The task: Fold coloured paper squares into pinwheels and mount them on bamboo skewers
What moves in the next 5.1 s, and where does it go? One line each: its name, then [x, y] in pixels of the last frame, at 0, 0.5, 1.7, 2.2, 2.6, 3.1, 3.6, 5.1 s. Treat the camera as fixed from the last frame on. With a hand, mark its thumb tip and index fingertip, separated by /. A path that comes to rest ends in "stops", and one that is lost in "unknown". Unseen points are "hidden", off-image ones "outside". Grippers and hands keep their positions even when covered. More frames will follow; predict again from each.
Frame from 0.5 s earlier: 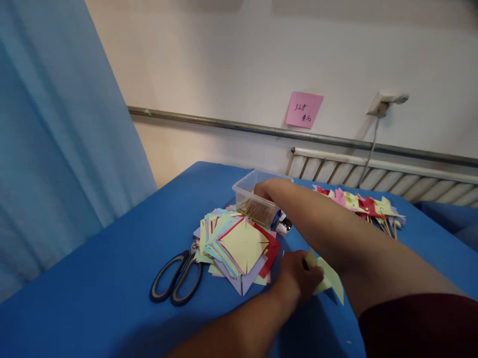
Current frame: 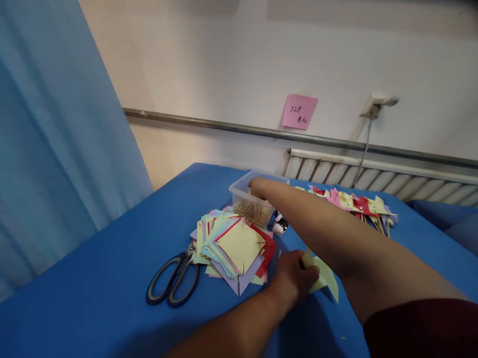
pale yellow paper pinwheel: [320, 272] [314, 257] [305, 242] [306, 242] [305, 241] [307, 243] [309, 243] [310, 245]
bamboo skewer: hidden hidden [336, 287] [329, 282] [316, 289] [314, 284] [318, 282] [320, 281]
left hand: [316, 273]/[313, 273] [315, 257]/[310, 256] [312, 243]/[305, 245] [312, 243]/[305, 243] [310, 242]/[304, 243] [311, 243]/[304, 247] [314, 246]/[307, 245] [316, 250]/[306, 250]

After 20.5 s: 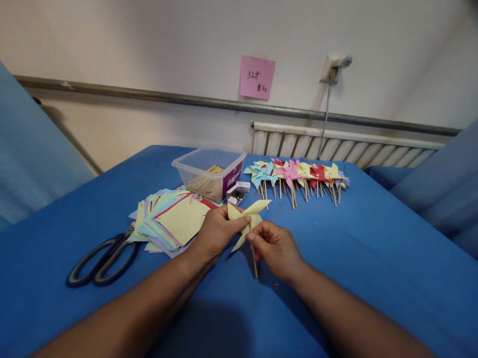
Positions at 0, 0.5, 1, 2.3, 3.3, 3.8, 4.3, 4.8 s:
bamboo skewer: [253, 250] [256, 253] [256, 253] [259, 254] [258, 241] [260, 237] [259, 228] [255, 237]
right hand: [247, 236]/[253, 243] [251, 229]/[253, 220] [251, 231]/[255, 228] [254, 230]/[256, 228] [256, 223]/[255, 223] [253, 224]/[256, 226] [256, 221]/[264, 222] [251, 224]/[252, 229]

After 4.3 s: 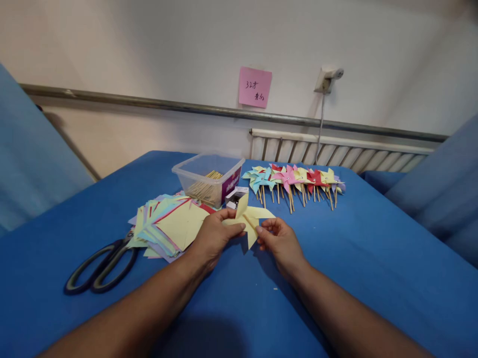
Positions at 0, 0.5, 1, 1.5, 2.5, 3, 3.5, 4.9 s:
pale yellow paper pinwheel: [246, 217] [248, 215] [249, 216] [250, 216] [252, 221] [256, 230] stops
bamboo skewer: [258, 233] [254, 242] [252, 241] [250, 243] [246, 248] [247, 260] stops
left hand: [250, 225]/[245, 217] [249, 225]/[244, 219] [250, 225]/[245, 218] [251, 227]/[247, 219] [254, 230]/[248, 224] [261, 237]/[254, 227] [261, 235]/[253, 226] [259, 233]/[253, 224]
right hand: [255, 226]/[263, 227] [250, 229]/[251, 234] [252, 230]/[249, 239] [247, 234]/[251, 239] [250, 233]/[251, 232] [257, 229]/[260, 231] stops

